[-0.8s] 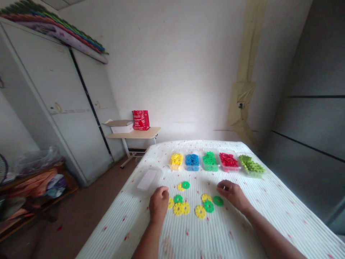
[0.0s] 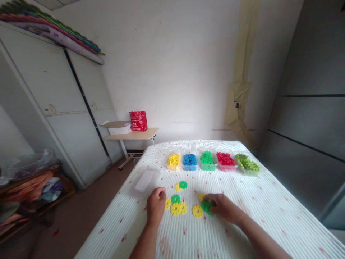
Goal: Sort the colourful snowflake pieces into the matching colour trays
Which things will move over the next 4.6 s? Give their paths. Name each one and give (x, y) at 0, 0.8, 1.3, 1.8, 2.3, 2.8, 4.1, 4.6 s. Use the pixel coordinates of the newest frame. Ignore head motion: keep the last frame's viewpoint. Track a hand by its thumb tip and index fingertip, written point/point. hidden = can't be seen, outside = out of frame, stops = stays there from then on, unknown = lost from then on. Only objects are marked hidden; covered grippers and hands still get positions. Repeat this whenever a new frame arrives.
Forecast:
green snowflake piece: (183, 185) (183, 185) (183, 185) (184, 186) (176, 195) (194, 190) hidden hidden
green snowflake piece: (176, 199) (176, 199) (176, 199) (176, 199) (175, 199) (193, 194) hidden hidden
yellow snowflake piece: (178, 187) (178, 187) (178, 187) (178, 187) (178, 187) (178, 187) (190, 186) (202, 194)
left hand: (162, 192)/(166, 190) (162, 192)/(166, 190) (162, 192)/(166, 190) (162, 192)/(166, 190) (163, 192)/(166, 190) (162, 193)/(166, 191) (188, 187)/(191, 186) (201, 198)/(205, 194)
right hand: (215, 210)/(204, 204) (211, 164)/(211, 161) (191, 181)/(188, 178) (187, 187)/(185, 183) (179, 201)/(174, 198) (195, 191)/(193, 187) (222, 184)/(220, 186) (222, 184)/(220, 186)

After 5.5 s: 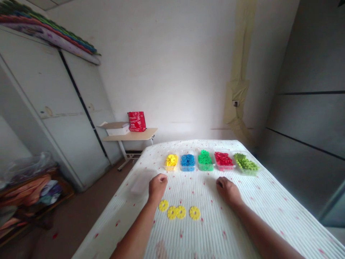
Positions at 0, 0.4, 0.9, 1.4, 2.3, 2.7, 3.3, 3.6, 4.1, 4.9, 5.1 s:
yellow snowflake piece: (195, 213) (195, 214) (187, 210) (184, 213) hidden hidden hidden hidden hidden hidden hidden
yellow snowflake piece: (172, 212) (172, 212) (172, 212) (172, 212) (172, 212) (171, 213) (168, 209) (187, 202) (182, 174) hidden hidden
yellow snowflake piece: (163, 206) (163, 206) (163, 206) (163, 206) (163, 206) (163, 206) (166, 207) (185, 200) (181, 172) hidden hidden
left hand: (165, 180)/(168, 179) (159, 202)/(163, 199) (159, 202)/(164, 199) (159, 202)/(164, 200) (157, 200)/(161, 198) (156, 199)/(160, 196) (155, 197)/(157, 195) (156, 197)/(158, 195) (158, 199)/(161, 200) (170, 194)/(174, 195) (172, 187)/(176, 188)
right hand: (220, 185)/(218, 187) (198, 209)/(196, 204) (190, 214)/(184, 214) (187, 216)/(184, 211) (175, 206)/(175, 206) (175, 212)/(171, 208) (170, 211)/(172, 207) (186, 203)/(190, 198) (182, 173)/(182, 173) (217, 193)/(218, 198) (218, 187)/(216, 191)

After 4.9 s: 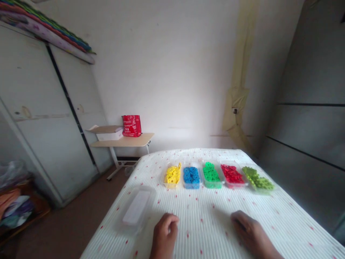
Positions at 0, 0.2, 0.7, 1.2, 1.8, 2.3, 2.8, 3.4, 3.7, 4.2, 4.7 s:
clear tray of yellow pieces: (172, 176) (172, 176) (172, 176) (172, 176) (172, 176) (172, 186) (179, 231) stops
plain clear plastic lid: (137, 206) (137, 206) (137, 206) (137, 206) (137, 206) (137, 206) (137, 206) (137, 206) (137, 206) (136, 212) (122, 208)
left hand: (173, 223)/(178, 224) (176, 213)/(180, 214) (175, 213)/(178, 214) (175, 213)/(178, 214) (170, 200)/(174, 188) (172, 199)/(173, 200) outside/(172, 253) outside/(172, 239) (139, 241)/(140, 225) (128, 240)/(135, 234) (110, 242)/(112, 234)
right hand: (233, 221)/(233, 228) (232, 213)/(230, 217) (238, 214)/(231, 197) (231, 219)/(220, 207) (228, 221)/(220, 219) (227, 220)/(221, 221) (201, 225)/(196, 212) (185, 221)/(181, 212) (201, 216)/(196, 205) (211, 223)/(205, 215) (212, 221)/(206, 214)

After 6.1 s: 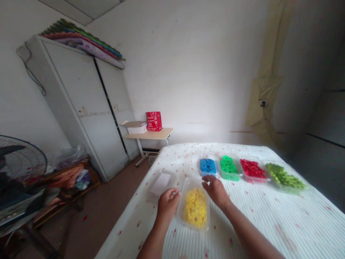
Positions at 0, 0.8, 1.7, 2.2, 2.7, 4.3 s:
clear tray of yellow pieces: (195, 207) (195, 207) (195, 208) (195, 206) (207, 214) hidden
plain clear plastic lid: (194, 203) (194, 204) (194, 204) (194, 203) (204, 210) hidden
left hand: (180, 193)/(179, 191) (185, 190)/(186, 194) (184, 197)/(187, 194) (185, 196)/(186, 193) (194, 202)/(197, 198) (207, 218)/(211, 214)
right hand: (205, 182)/(201, 181) (204, 183)/(203, 182) (203, 189)/(201, 184) (201, 189)/(201, 186) (211, 199)/(212, 195) unknown

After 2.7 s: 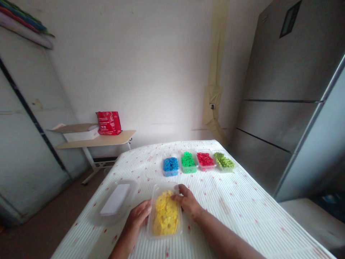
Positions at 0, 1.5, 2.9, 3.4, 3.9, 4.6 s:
clear tray of yellow pieces: (165, 214) hidden (251, 198) (244, 196) stops
clear tray of blue pieces: (171, 166) (171, 166) (171, 166) (171, 166) (171, 164) (164, 167)
clear tray of green pieces: (188, 163) (188, 163) (188, 163) (188, 163) (188, 163) (181, 163)
clear tray of red pieces: (205, 160) (205, 160) (205, 160) (205, 160) (205, 160) (196, 161)
clear tray of lime pieces: (224, 161) (224, 161) (224, 161) (224, 161) (219, 162) (214, 162)
plain clear plastic lid: (165, 211) hidden (254, 195) (251, 193) stops
left hand: (154, 206)/(158, 201) (167, 218)/(171, 212) (167, 219)/(171, 213) (167, 214)/(170, 208) (174, 178)/(179, 169) (169, 174)/(175, 167)

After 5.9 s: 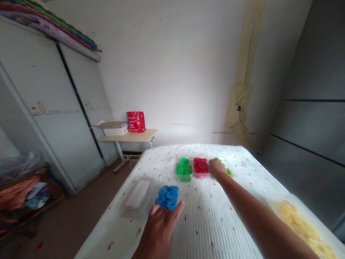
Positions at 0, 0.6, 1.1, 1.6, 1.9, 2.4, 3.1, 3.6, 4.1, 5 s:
clear tray of blue pieces: (167, 199) (177, 222) (187, 243) stops
clear tray of green pieces: (184, 169) (164, 172) (162, 179) stops
clear tray of red pieces: (201, 167) (184, 167) stops
clear tray of lime pieces: (222, 169) (204, 168) (202, 170) stops
clear plastic lid with label: (139, 194) (139, 194) (139, 194) (140, 195) (138, 196) (136, 195) (122, 188) (155, 203) (185, 244) (186, 239)
right hand: (206, 167)/(210, 166) (190, 167)/(192, 165) (198, 167)/(197, 167) (223, 203)/(222, 208) (221, 208)/(222, 215) (222, 207)/(221, 214) (222, 207)/(220, 212) (201, 191)/(198, 175) (199, 205)/(195, 207) (201, 207)/(202, 217)

